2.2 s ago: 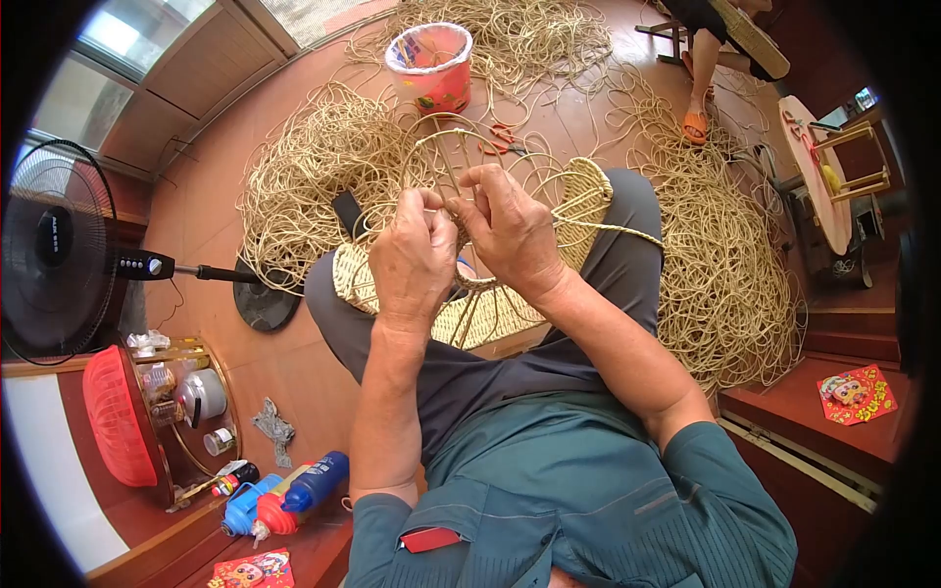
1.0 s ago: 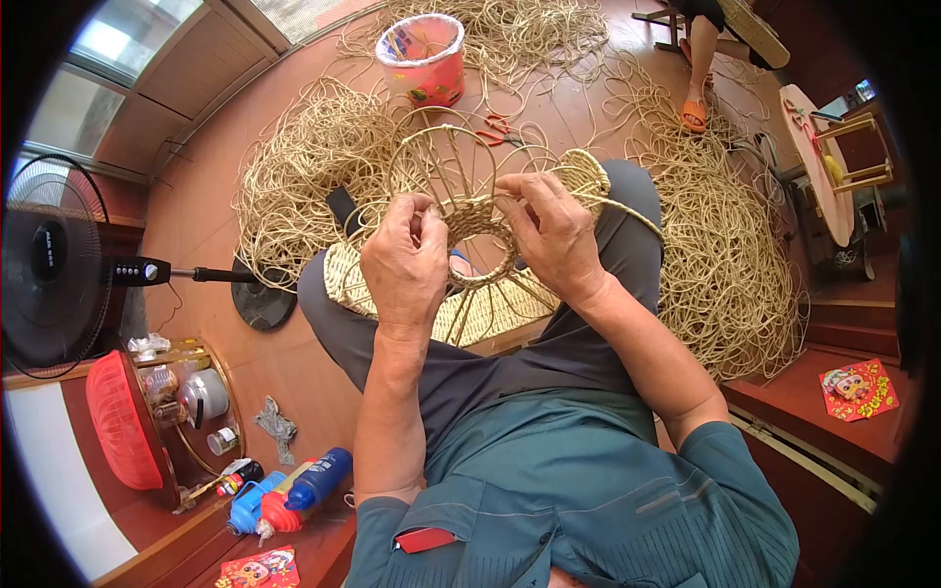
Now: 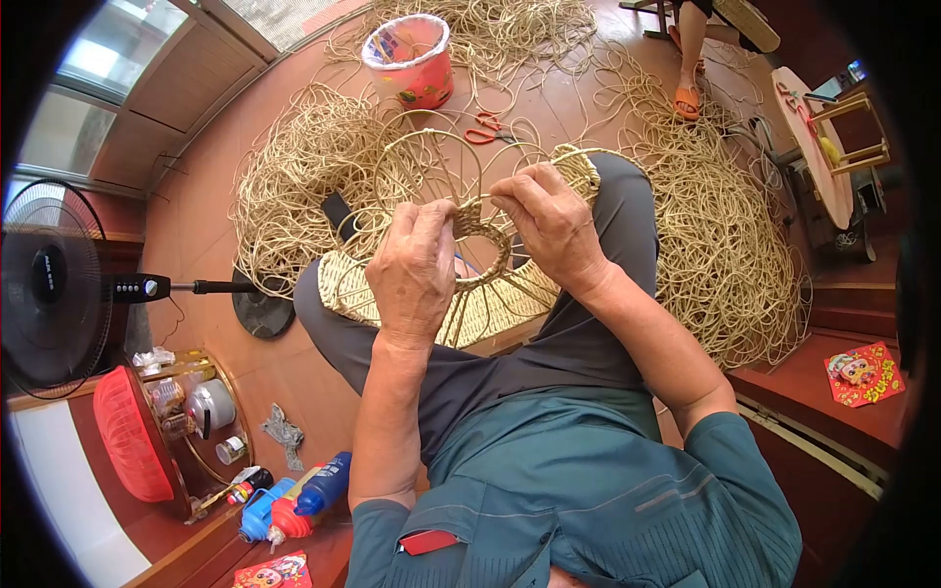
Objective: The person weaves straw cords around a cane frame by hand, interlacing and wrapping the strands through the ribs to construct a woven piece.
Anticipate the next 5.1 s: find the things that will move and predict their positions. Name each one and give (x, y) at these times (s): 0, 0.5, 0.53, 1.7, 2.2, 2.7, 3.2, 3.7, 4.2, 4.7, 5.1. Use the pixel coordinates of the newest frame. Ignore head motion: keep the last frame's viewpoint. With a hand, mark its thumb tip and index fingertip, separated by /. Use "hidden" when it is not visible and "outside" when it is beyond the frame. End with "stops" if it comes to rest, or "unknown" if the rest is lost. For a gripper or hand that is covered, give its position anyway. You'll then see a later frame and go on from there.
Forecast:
long straw weaving cord: (581, 150) (495, 204) (494, 202) (558, 185) (658, 163) (598, 204) (542, 226) (637, 223) (586, 200) (543, 210) (561, 206)
left hand: (448, 222)/(450, 207) (483, 207)/(476, 194) (478, 205)/(472, 193) (492, 191)/(483, 187) (487, 199)/(487, 197) (481, 204)/(482, 197) (476, 205)/(477, 194) (468, 204)/(468, 191) (472, 199)/(468, 192) stops
right hand: (498, 202)/(502, 192) (517, 215)/(517, 200) (520, 214)/(518, 198) (507, 173)/(495, 141) (744, 191)/(739, 173) (781, 239)/(781, 222) (522, 165)/(516, 156) (820, 301)/(814, 306) (677, 176)/(672, 156) (576, 139)/(581, 133) (672, 198)/(674, 174)

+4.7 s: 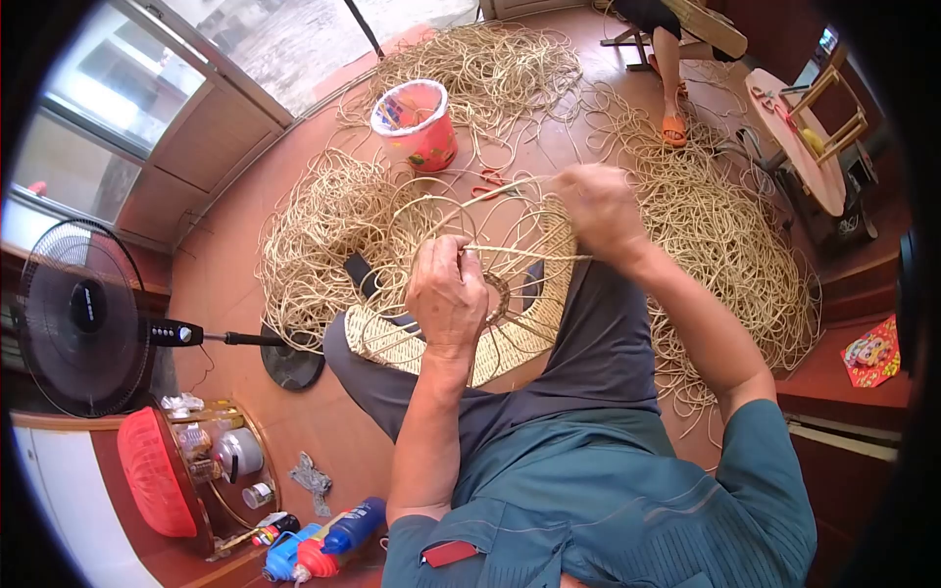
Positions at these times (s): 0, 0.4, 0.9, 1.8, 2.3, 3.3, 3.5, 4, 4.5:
long straw weaving cord: (532, 254) (546, 249) (535, 222) (518, 218) (425, 257) (421, 220) (421, 223) (424, 225) (430, 220)
left hand: (468, 250)/(463, 244) (467, 250)/(462, 247) (450, 238)/(442, 238) (452, 242)/(445, 222) (398, 295)/(391, 269) (414, 226)/(415, 217) (413, 229)/(416, 220) (415, 243)/(415, 236) (426, 246)/(419, 230)
right hand: (554, 189)/(559, 183) (645, 227)/(643, 204) (481, 273)/(465, 237) (467, 274)/(462, 248) (469, 275)/(460, 250) (472, 305)/(441, 253) (478, 299)/(442, 252) stops

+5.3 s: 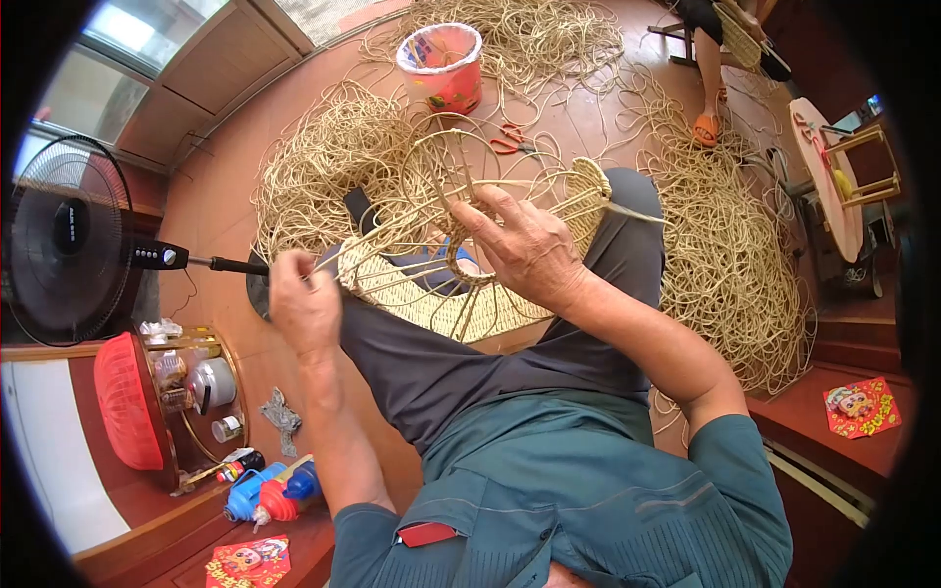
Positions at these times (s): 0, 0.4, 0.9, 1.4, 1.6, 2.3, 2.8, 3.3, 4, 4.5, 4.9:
long straw weaving cord: (375, 235) (321, 274) (419, 218) (317, 294) (425, 216) (306, 285) (296, 314) (421, 213) (349, 232) (411, 233) (431, 219)
left hand: (310, 270)/(305, 261) (235, 335)/(222, 332) (399, 217)/(392, 218) (204, 293)/(205, 282) (410, 230)/(403, 213) (178, 388)/(180, 395) (173, 442)/(180, 456) (410, 235)/(400, 227) (233, 297)/(234, 305) (405, 273)/(388, 246) (413, 233)/(411, 224)
right hand: (490, 244)/(454, 202) (489, 242)/(456, 208) (483, 240)/(457, 201) (490, 242)/(461, 207) (488, 238)/(459, 204) (488, 234)/(463, 209) (488, 230)/(468, 206) (478, 225)/(457, 205) (458, 219)/(459, 214) (447, 216)/(460, 215) (458, 216)/(461, 205)

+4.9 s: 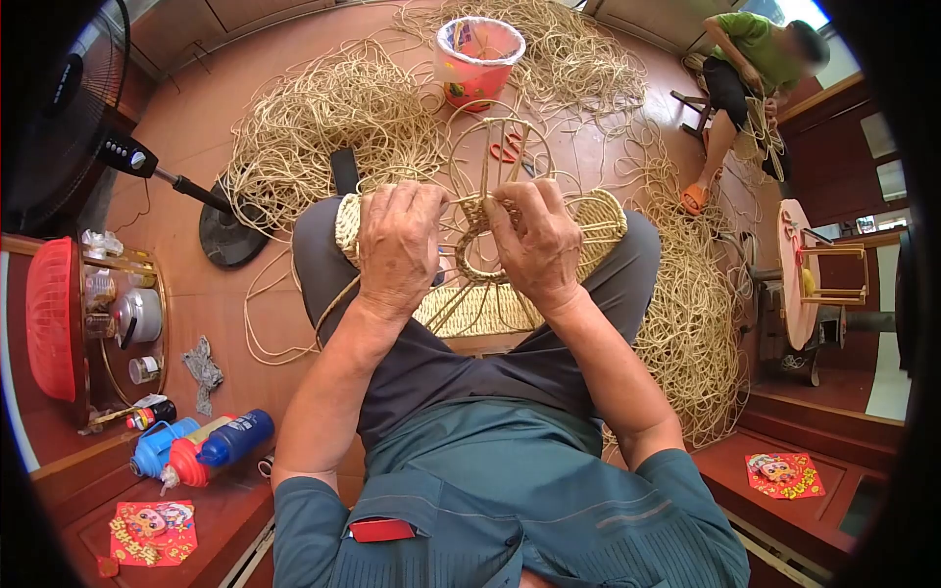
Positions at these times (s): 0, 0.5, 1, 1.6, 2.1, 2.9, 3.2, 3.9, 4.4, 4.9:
long straw weaving cord: (463, 200) (462, 200) (460, 195) (460, 193) (460, 195) (456, 200) (422, 185) (459, 160) (457, 158) (447, 172)
left hand: (438, 208)/(441, 198) (441, 206)/(440, 199) (440, 202)/(439, 196) (438, 196)/(438, 192) (436, 197)/(436, 193) (435, 205)/(434, 199) (391, 175)/(388, 170) (481, 166)/(470, 178) (458, 163)/(449, 139) (426, 201)/(446, 205)
right hand: (491, 207)/(499, 197) (490, 212)/(487, 201) (486, 213)/(483, 205) (509, 232)/(480, 204) (511, 239)/(482, 203) (468, 205)/(473, 196) (462, 199)/(478, 204) (462, 196)/(481, 203) (460, 199)/(483, 207) (466, 206)/(473, 191)

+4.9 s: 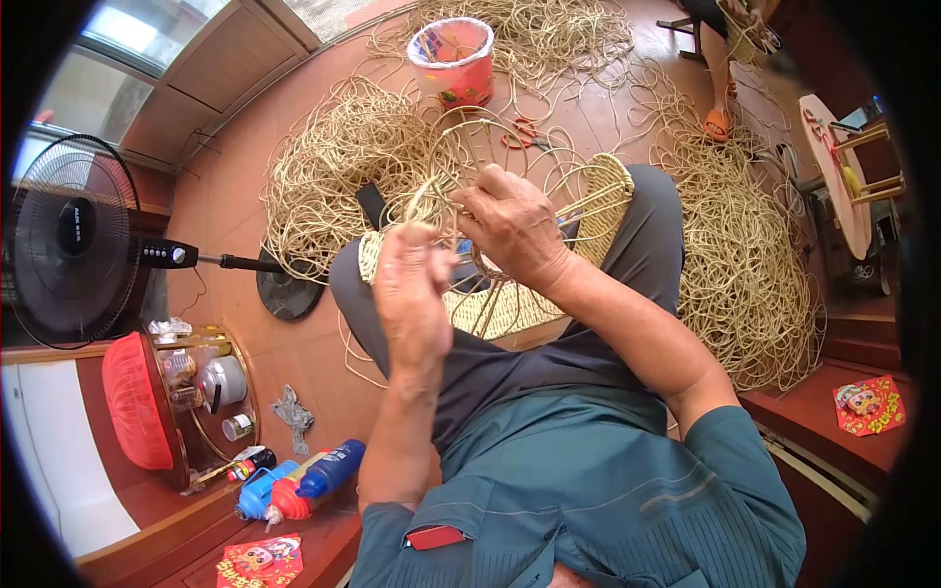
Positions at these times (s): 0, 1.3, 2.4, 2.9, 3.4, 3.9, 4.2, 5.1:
long straw weaving cord: (422, 198) (350, 252) (350, 291) (357, 249) (388, 177) (438, 203) (355, 278) (450, 112)
left hand: (411, 231)/(432, 228) (264, 314)/(270, 305) (230, 331)/(218, 328) (442, 190)/(447, 203) (415, 200)/(421, 176) (416, 218)/(422, 199) (451, 226)/(455, 206) (474, 197)/(470, 189)
right hand: (460, 218)/(462, 203) (458, 209)/(474, 210) (457, 212)/(473, 214) (454, 213)/(470, 211) (440, 204)/(449, 187) (487, 209)/(498, 225) (529, 189)/(527, 211) (509, 181)/(481, 140)

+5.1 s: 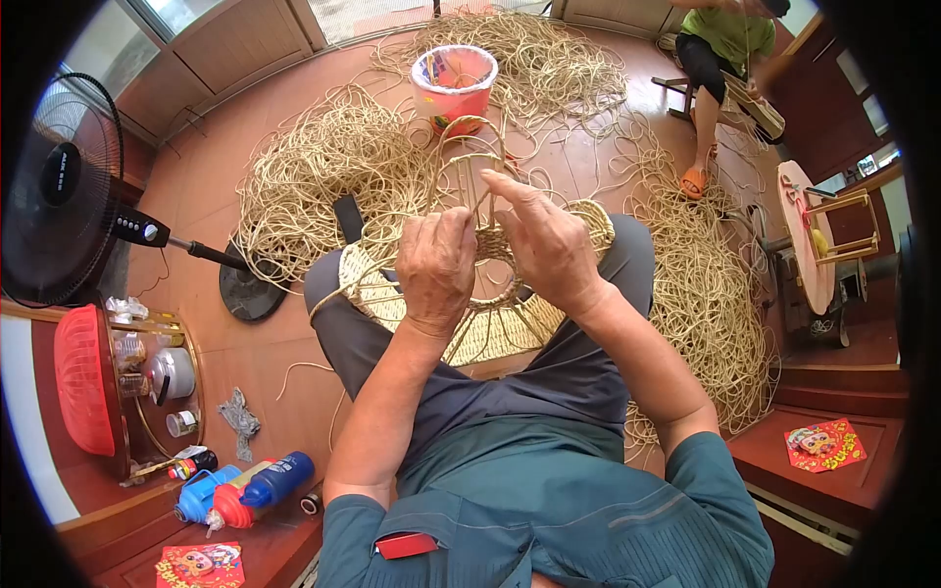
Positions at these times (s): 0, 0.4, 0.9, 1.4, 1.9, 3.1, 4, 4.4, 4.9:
long straw weaving cord: (463, 140) (452, 119) (460, 149) (525, 186) (518, 140) (607, 191) (584, 181) (596, 204) (582, 178)
left hand: (468, 225)/(467, 217) (468, 234)/(470, 222) (467, 228)/(468, 219) (492, 227)/(495, 219) (510, 222)/(509, 213) (522, 233)/(526, 223) (523, 230)/(521, 221) (528, 235)/(524, 223) (516, 230)/(519, 222)
right hand: (507, 216)/(490, 172) (475, 199)/(455, 137) (489, 222)/(480, 159) (572, 197)/(570, 172) (559, 153)/(565, 122) (692, 190)/(701, 180) (670, 171)/(660, 161) (676, 178)/(672, 156) (653, 178)/(642, 164)

